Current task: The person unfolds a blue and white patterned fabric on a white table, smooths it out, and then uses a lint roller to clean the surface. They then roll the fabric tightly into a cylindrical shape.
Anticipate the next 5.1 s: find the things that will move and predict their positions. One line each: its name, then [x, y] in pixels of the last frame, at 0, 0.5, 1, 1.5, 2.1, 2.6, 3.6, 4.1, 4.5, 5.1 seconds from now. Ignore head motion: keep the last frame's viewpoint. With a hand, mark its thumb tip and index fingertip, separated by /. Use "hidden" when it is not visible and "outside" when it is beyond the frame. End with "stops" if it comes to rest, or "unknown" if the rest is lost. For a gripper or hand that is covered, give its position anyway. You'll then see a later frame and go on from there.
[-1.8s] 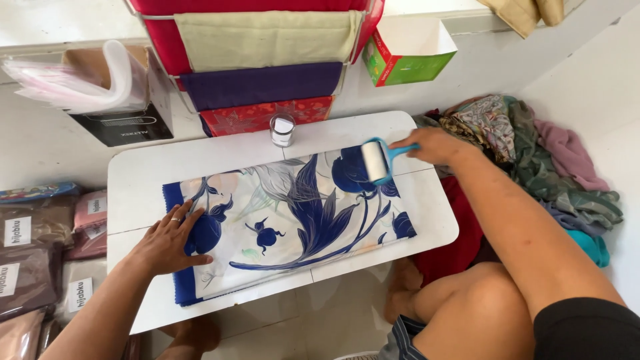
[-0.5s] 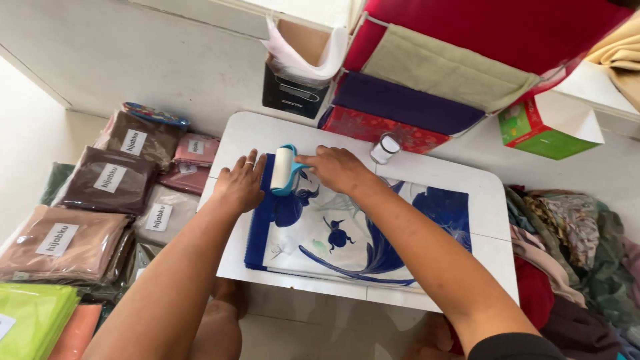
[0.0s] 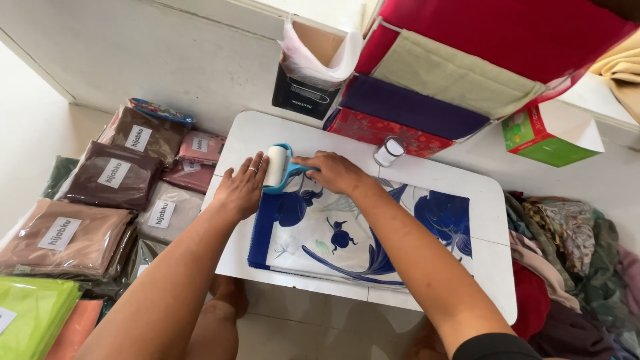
blue-handled lint roller: [285, 167] [381, 195] [381, 217] [270, 200] [415, 230] [434, 234] [350, 235] [476, 266] [369, 254] [320, 252]
left hand: [248, 188]/[264, 159] [260, 204]/[266, 177] [251, 190]/[263, 174] [242, 185]/[266, 167] [262, 225]/[273, 179] [263, 215]/[272, 179] [259, 227]/[273, 189] [258, 225]/[269, 187] [268, 199]/[274, 182] [257, 239]/[280, 193]
right hand: [310, 173]/[293, 159] [407, 203]/[390, 189] [402, 218]/[387, 208] [297, 202]/[278, 188] [444, 239]/[425, 225] [462, 239]/[444, 229] [378, 248]/[362, 232] [509, 276]/[484, 262] [396, 261]/[377, 249] [350, 264]/[331, 247]

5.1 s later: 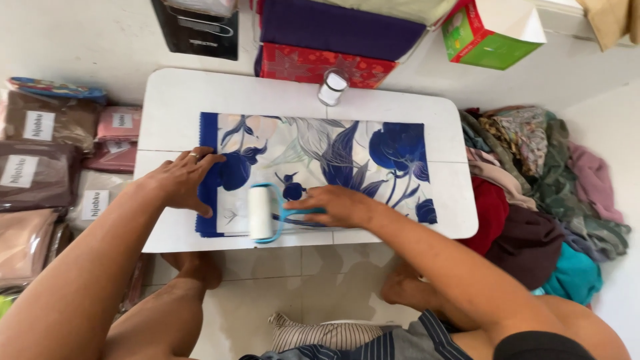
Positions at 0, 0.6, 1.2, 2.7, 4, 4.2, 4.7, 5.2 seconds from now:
blue-handled lint roller: [273, 213] [445, 213] [256, 210] [326, 179] [212, 169] [237, 170] [248, 136] [279, 138]
left hand: [206, 215]/[220, 160] [193, 221]/[216, 166] [193, 172]/[214, 148] [206, 197]/[209, 157] [182, 172]/[185, 144] [180, 169]/[185, 143] [178, 164]/[191, 140] [187, 174]/[204, 148]
right hand: [308, 219]/[283, 206] [474, 220]/[450, 208] [285, 212]/[262, 202] [350, 180]/[331, 171] [241, 169]/[221, 157] [266, 165]/[246, 155] [272, 134]/[255, 125] [306, 144]/[287, 130]

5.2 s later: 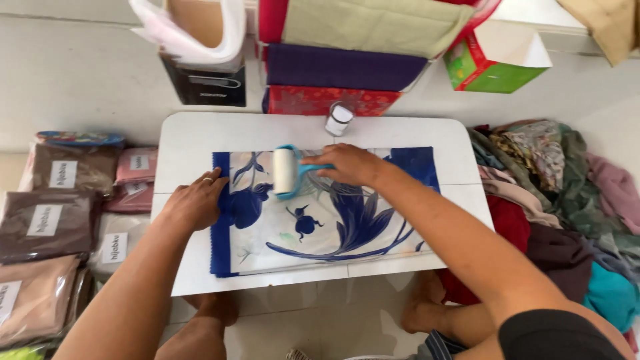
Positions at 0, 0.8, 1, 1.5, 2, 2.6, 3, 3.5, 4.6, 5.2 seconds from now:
blue and white floral fabric: [328, 206] [328, 206] [328, 206] [328, 206] [328, 206] [339, 223] [348, 244] [335, 225] stops
blue-handled lint roller: [294, 170] [471, 122] [608, 3] [564, 66] stops
left hand: [207, 205]/[223, 179] [229, 183]/[233, 169] [244, 187]/[253, 165] [274, 208]/[279, 193] [277, 284]/[282, 241] [259, 290]/[272, 279] [247, 262]/[247, 260] [236, 207]/[231, 203] [231, 186]/[227, 189] [230, 183]/[224, 179]
right hand: [320, 173]/[301, 161] [518, 139]/[501, 109] [614, 67]/[635, 10] [554, 93]/[606, 41] [439, 272]/[436, 238] [459, 272]/[448, 267] [469, 257]/[461, 255] [452, 216]/[446, 216] [440, 202]/[438, 200] [442, 206]/[440, 197]

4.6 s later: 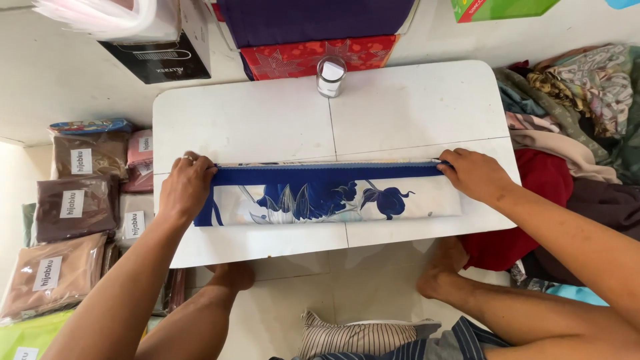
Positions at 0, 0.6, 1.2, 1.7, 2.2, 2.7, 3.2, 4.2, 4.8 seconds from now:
blue and white floral fabric: [325, 194] [329, 195] [325, 178] stops
blue-handled lint roller: outside outside outside outside outside [445, 130] [345, 166] [410, 150] [427, 147]
left hand: [210, 167]/[209, 170] [211, 164]/[205, 160] [252, 208]/[248, 177] [252, 212]/[240, 172] [239, 166]/[241, 155] [277, 199]/[267, 159] [277, 195]/[281, 177] [281, 197]/[279, 168] [281, 200]/[278, 166]
right hand: [444, 165]/[444, 163] [447, 170]/[447, 159] [399, 188]/[401, 155] [401, 183]/[399, 140] outside [496, 128]/[478, 93] [379, 164]/[358, 153] [441, 150]/[429, 137] [452, 150]/[441, 135]

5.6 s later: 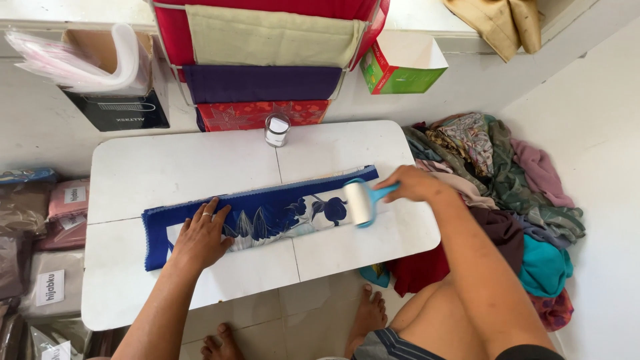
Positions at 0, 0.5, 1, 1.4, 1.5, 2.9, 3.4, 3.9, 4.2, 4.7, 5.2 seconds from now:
blue-handled lint roller: [367, 199] [369, 197] [353, 198] [273, 220] [261, 222] [258, 201] [184, 199] [203, 230] [265, 204] [317, 192] [378, 189]
left hand: [228, 239]/[225, 208] [226, 240]/[224, 208] [204, 233]/[207, 217] [176, 214]/[172, 189] [170, 212]/[164, 188] [149, 202]/[136, 180] [152, 207]/[141, 192] [168, 216]/[177, 213] [199, 232]/[201, 221] [208, 236]/[197, 210] [210, 231]/[196, 205]
right hand: [382, 203]/[374, 189] [385, 198]/[377, 186] [373, 201]/[363, 190] [282, 223]/[274, 211] [267, 226]/[259, 215] [251, 203]/[245, 195] [185, 204]/[176, 195] [208, 228]/[192, 219] [282, 204]/[266, 196] [337, 195]/[323, 185] [399, 187]/[386, 179]

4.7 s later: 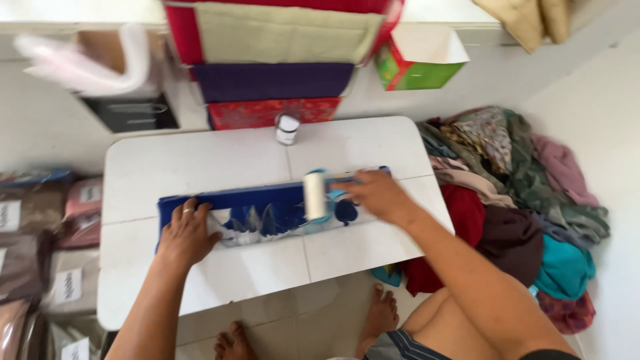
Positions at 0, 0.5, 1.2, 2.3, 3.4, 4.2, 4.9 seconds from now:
blue-handled lint roller: [324, 193] [390, 190] [375, 175] [315, 214] [305, 218] [211, 222] [145, 199]
left hand: [215, 236]/[205, 209] [217, 231]/[203, 204] [223, 231]/[218, 210] [206, 237]/[199, 209] [156, 244]/[152, 228] [141, 224]/[134, 207] [148, 212]/[145, 208]
right hand: [345, 197]/[330, 187] [408, 189]/[395, 180] [389, 189]/[385, 175] [343, 216]/[326, 206] [325, 217]/[313, 210] [239, 219]/[224, 210] [172, 207]/[153, 199]

